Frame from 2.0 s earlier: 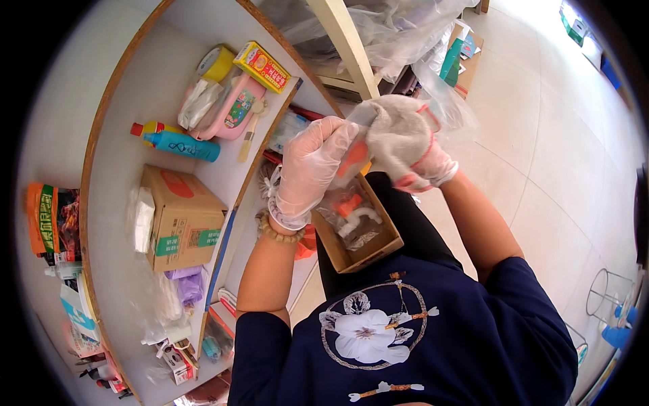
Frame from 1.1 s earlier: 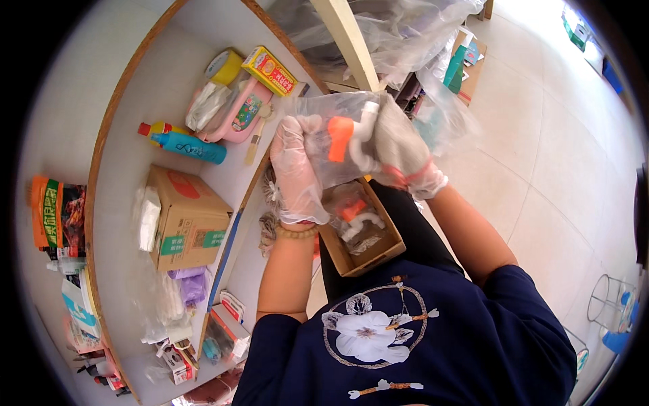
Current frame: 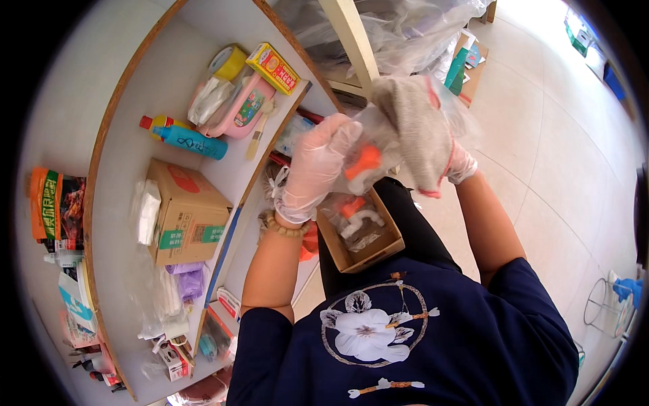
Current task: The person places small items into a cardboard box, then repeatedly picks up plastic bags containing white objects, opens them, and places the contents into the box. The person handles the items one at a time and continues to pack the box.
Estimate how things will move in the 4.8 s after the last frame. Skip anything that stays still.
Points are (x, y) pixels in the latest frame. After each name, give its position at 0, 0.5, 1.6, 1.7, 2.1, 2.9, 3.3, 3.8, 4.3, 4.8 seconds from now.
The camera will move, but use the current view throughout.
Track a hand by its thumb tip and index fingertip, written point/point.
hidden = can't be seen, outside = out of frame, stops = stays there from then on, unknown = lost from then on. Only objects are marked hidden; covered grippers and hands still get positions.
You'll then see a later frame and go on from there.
grey cloth with red trim: (418, 127) (414, 118) (390, 138) (390, 142) (430, 146) (416, 122) (410, 119) (401, 165) (386, 185) (387, 188)
bagged white tap with orange handle: (365, 162) (382, 163) (376, 179) (370, 181) (336, 142) (371, 132) (364, 148) (319, 184) (351, 206) (346, 201)
left hand: (357, 126)/(358, 136) (344, 144)/(350, 144) (357, 127)/(356, 123) (353, 126)/(352, 122) (277, 114)/(285, 113) (358, 124)/(354, 126) (351, 148)/(354, 151) (300, 173)/(305, 173) (361, 227)/(353, 211) (377, 241)/(372, 237)
right hand: (386, 123)/(385, 108) (389, 123)/(390, 98) (374, 158)/(356, 127) (374, 161)/(357, 128) (407, 164)/(404, 147) (389, 128)/(389, 113) (395, 106)/(393, 107) (391, 145)/(390, 139) (379, 206)/(380, 193) (378, 211)/(379, 194)

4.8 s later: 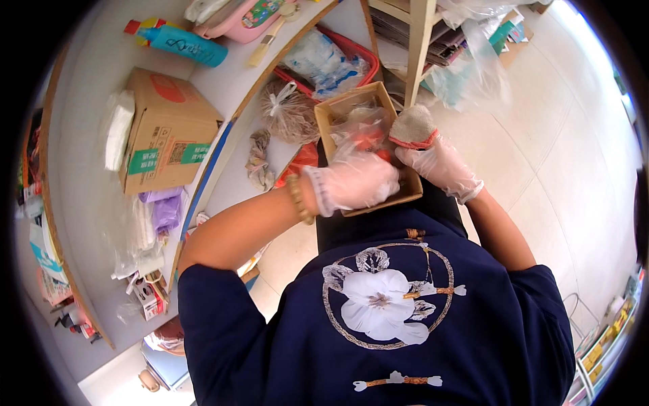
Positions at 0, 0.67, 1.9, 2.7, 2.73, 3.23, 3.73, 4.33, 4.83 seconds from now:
grey cloth with red trim: (413, 127) (409, 126) (412, 128) (535, 106) (532, 106) (467, 72) (487, 77) (531, 98) (573, 97)
bagged white tap with orange handle: (207, 8) (207, 8) outside (349, 55) (353, 57) (428, 90) (427, 87) (392, 62) (398, 57)
left hand: (391, 185)/(384, 179) (388, 178)/(378, 172) outside (301, 15)/(299, 8) (311, 18)/(308, 11) (411, 55)/(415, 50) (395, 48)/(403, 44) (384, 37)/(392, 30) (392, 36)/(400, 31)
right hand: (398, 150)/(401, 132) (401, 152)/(401, 126) (403, 148)/(400, 127) (535, 91)/(541, 66) (524, 88)/(534, 64) (476, 71)/(448, 47) (472, 77)/(465, 56) (546, 130)/(532, 80) (574, 134)/(594, 87)

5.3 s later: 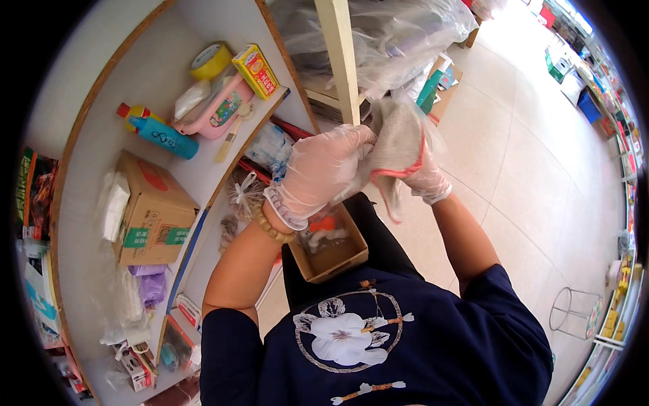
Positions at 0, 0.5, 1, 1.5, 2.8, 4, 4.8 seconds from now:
grey cloth with red trim: (398, 142) (400, 135) (448, 145) (370, 155) (377, 144) (383, 143) (389, 149)
bagged white tap with orange handle: (357, 167) (347, 163) (355, 168) (344, 185) hidden (338, 153) (362, 178)
left hand: (368, 148)/(367, 139) (324, 143)/(327, 137) (323, 136)/(327, 134) (337, 143)/(342, 132) (341, 134)/(345, 130) (291, 119)/(309, 119) (358, 138)/(354, 140)
right hand: (371, 158)/(379, 113) (385, 124)/(388, 111) (443, 151)/(437, 104) (356, 162)/(353, 137) (363, 151)/(363, 109) (362, 140)/(366, 124) (378, 115)/(373, 117)

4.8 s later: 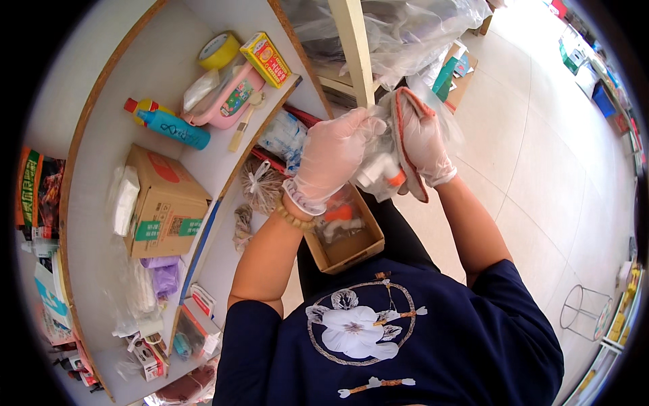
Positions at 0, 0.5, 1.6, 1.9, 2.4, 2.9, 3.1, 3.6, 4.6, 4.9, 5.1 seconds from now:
grey cloth with red trim: (406, 137) (417, 127) (411, 141) (451, 163) (467, 157) (404, 162) (409, 160) (422, 142) (423, 155) (424, 153) (436, 145)
bagged white tap with orange handle: (378, 167) (385, 167) (315, 122) (323, 133) (367, 162) (362, 179) (372, 178) (384, 170) (378, 163) (382, 159) (388, 153)
left hand: (373, 125)/(369, 128) (371, 137)/(372, 146) (256, 103)/(279, 93) (268, 111)/(291, 104) (341, 121)/(353, 128) (363, 132)/(361, 136) (363, 134)/(363, 142) (364, 140)/(368, 152) (376, 147)/(356, 144) (381, 164)/(364, 165) (387, 165)/(370, 166)
right hand: (394, 102)/(389, 104) (424, 82)/(413, 86) (436, 134)/(427, 116) (447, 133)/(436, 115) (447, 149)/(445, 120) (372, 159)/(366, 146) (380, 145)/(377, 129) (407, 116)/(413, 106) (390, 150)/(384, 136) (392, 144)/(399, 137) (413, 131)/(421, 117)

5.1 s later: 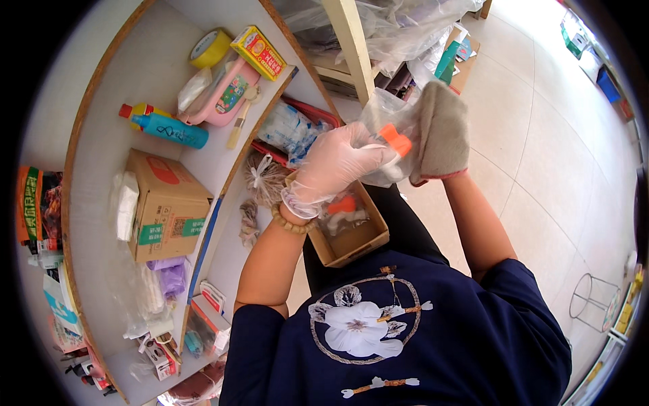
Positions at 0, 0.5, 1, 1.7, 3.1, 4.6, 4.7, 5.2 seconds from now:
grey cloth with red trim: (441, 132) (417, 137) (424, 124) (424, 142) (412, 149) (435, 132) (443, 136) (428, 152)
bagged white tap with orange handle: (390, 142) (386, 174) (387, 150) (385, 168) (363, 155) (321, 159) (315, 185) (346, 203)
left hand: (390, 155)/(373, 157) (392, 168)/(368, 153) (392, 163)/(370, 155) (386, 117)/(367, 129) (355, 111)/(343, 105) (316, 171)/(314, 157) (309, 195)/(309, 183) (342, 205)/(335, 196)
right hand: (416, 118)/(424, 103) (394, 149)/(371, 122) (400, 104)/(401, 73) (391, 144)/(382, 128) (388, 143)/(380, 134) (413, 118)/(429, 105) (416, 132)/(433, 120) (408, 158)/(414, 117)

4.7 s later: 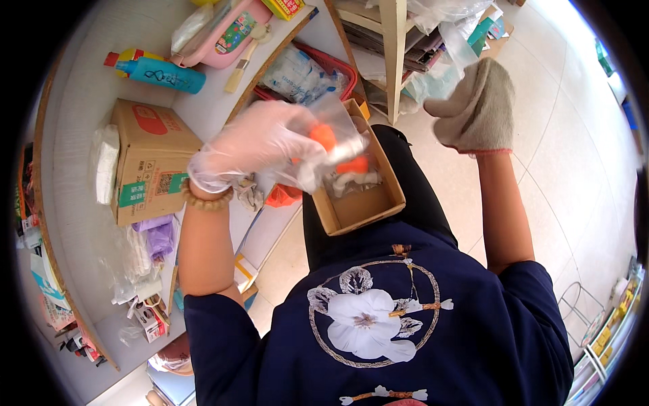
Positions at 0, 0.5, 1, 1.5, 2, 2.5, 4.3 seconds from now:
grey cloth with red trim: (477, 109) (457, 122) (456, 126) (400, 151) (416, 155) (414, 161) (431, 104)
bagged white tap with orange handle: (327, 140) (358, 164) (366, 180) (366, 184) (364, 190) stops
small white packet in clear plastic: (193, 27) (193, 27) (193, 27) (193, 27) (193, 27) (201, 22) (305, 84)
left hand: (318, 151)/(318, 137) (354, 166)/(347, 154) (355, 176)/(347, 165) (371, 202)/(363, 184) (339, 115)/(332, 108) (232, 24)/(195, 10) (276, 55)/(317, 55)
right hand: (447, 98)/(468, 88) (433, 124)/(448, 81) (442, 128)/(444, 98) (381, 150)/(385, 149) (403, 161)/(398, 158) (391, 160)/(387, 152) (372, 120)/(404, 99)

